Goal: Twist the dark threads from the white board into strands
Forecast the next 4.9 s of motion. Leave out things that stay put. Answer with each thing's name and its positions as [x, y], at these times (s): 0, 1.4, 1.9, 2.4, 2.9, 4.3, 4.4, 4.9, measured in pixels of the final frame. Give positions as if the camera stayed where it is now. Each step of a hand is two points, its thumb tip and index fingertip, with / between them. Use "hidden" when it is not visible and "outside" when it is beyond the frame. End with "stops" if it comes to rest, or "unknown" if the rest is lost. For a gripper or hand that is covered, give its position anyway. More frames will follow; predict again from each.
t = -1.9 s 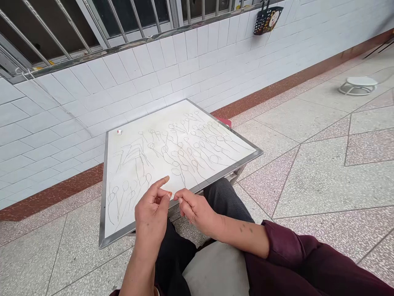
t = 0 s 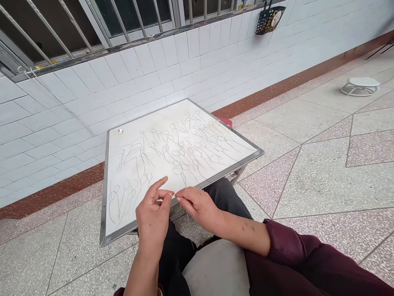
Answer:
thin dark thread: [174, 195] [172, 205] [174, 206] [177, 203] [173, 204] [169, 209] stops
left hand: [170, 192]/[166, 179] [169, 198]/[163, 183] [169, 200]/[157, 180] [175, 206]/[167, 192] [170, 200]/[163, 191] [161, 200]/[156, 194] [160, 202]/[155, 196] [164, 202]/[159, 195]
right hand: [179, 199]/[176, 203] [176, 208]/[172, 209] [178, 209]/[175, 212] [179, 206]/[176, 209] [175, 210]/[173, 209] [173, 217]/[171, 213] [174, 217]/[170, 215] [176, 214]/[170, 212]

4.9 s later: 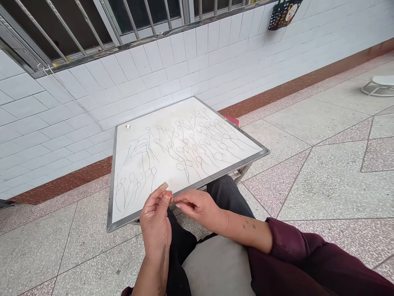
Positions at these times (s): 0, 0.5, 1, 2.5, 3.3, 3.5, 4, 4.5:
left hand: [167, 192]/[162, 185] [165, 193]/[161, 189] [157, 192]/[152, 187] [163, 193]/[161, 188] [163, 192]/[162, 187] [163, 191]/[162, 187] [165, 191]/[163, 186] [161, 191]/[160, 188]
right hand: [178, 204]/[173, 203] [178, 207]/[170, 205] [177, 212]/[173, 214] [179, 207]/[172, 210] [175, 206]/[175, 212] [176, 205]/[175, 211] [178, 207]/[172, 209] [177, 207]/[173, 212]

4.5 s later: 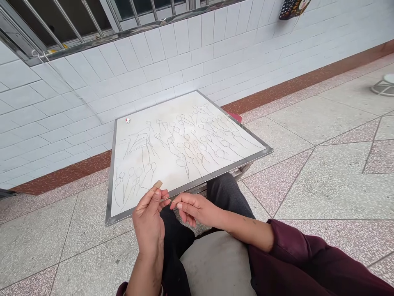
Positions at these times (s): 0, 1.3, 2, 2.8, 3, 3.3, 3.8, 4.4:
thin dark thread: [171, 202] [170, 194] [176, 190] [175, 186] [174, 185] [179, 186] [176, 184] [179, 181]
left hand: [160, 189]/[159, 185] [164, 190]/[162, 184] [130, 194]/[148, 182] [157, 198]/[158, 194] [158, 198]/[159, 194] [156, 195]/[158, 189] [156, 194]/[151, 186] [157, 195]/[153, 185]
right hand: [176, 205]/[172, 210] [175, 198]/[168, 197] [192, 193]/[183, 191] [177, 187]/[176, 182] [177, 185]/[175, 184] [177, 184]/[173, 185] [178, 182]/[174, 185] [177, 176]/[174, 178]

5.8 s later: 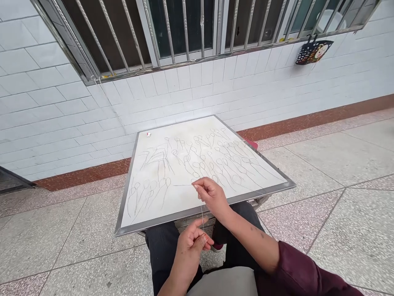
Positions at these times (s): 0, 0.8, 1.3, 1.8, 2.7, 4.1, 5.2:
thin dark thread: [201, 204] [164, 170] [167, 176] hidden hidden hidden hidden
thin dark thread: hidden hidden [160, 173] [159, 188] [174, 210] [187, 215] [187, 212]
right hand: [196, 186]/[193, 187] [164, 164]/[164, 164] [162, 165]/[161, 167] [161, 186]/[159, 187] [173, 207]/[174, 207] [188, 217]/[187, 217] [198, 212]/[191, 210]

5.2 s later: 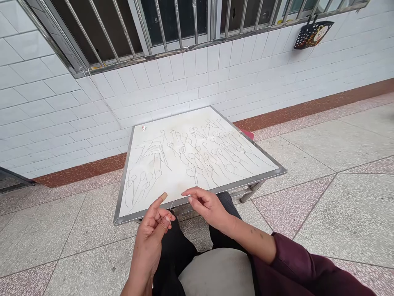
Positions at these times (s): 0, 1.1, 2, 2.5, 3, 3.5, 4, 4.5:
thin dark thread: [179, 199] [169, 212] [176, 221] [179, 206] [176, 210] [177, 213] [176, 214] [180, 213]
left hand: [169, 213]/[164, 195] [156, 224]/[159, 203] [171, 222]/[171, 200] [139, 211]/[135, 191] [177, 208]/[174, 188] [176, 214]/[176, 194] [163, 215]/[158, 189] [175, 219]/[175, 197]
right hand: [189, 199]/[183, 197] [181, 215]/[173, 213] [184, 214]/[176, 220] [188, 200]/[180, 206] [183, 207]/[176, 211] [184, 209]/[178, 211] [185, 208]/[179, 213] [186, 210]/[183, 214]

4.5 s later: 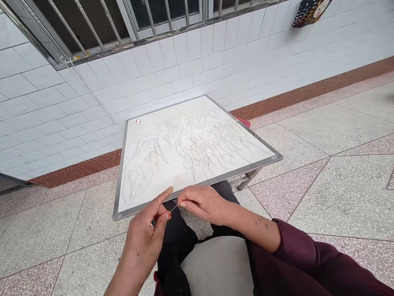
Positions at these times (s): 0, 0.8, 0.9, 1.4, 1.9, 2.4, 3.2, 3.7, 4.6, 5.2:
thin dark thread: [176, 206] [177, 202] [178, 202] [181, 196] [181, 196] [183, 195] [182, 195] [184, 197] [183, 194] [185, 194]
left hand: [171, 212]/[170, 190] [177, 205]/[175, 183] [176, 206]/[176, 186] [170, 203]/[168, 185] [174, 204]/[172, 185] [172, 204]/[178, 184] [179, 200]/[176, 179] [175, 201]/[182, 186] [177, 197]/[178, 181] [179, 196]/[180, 182]
right hand: [181, 203]/[180, 207] [181, 202]/[181, 205] [182, 201]/[182, 203] [186, 190]/[183, 192] [186, 197]/[180, 200] [188, 197]/[185, 201] [190, 194]/[185, 198] [190, 197]/[185, 202] [187, 194]/[184, 198] [189, 194]/[189, 198]

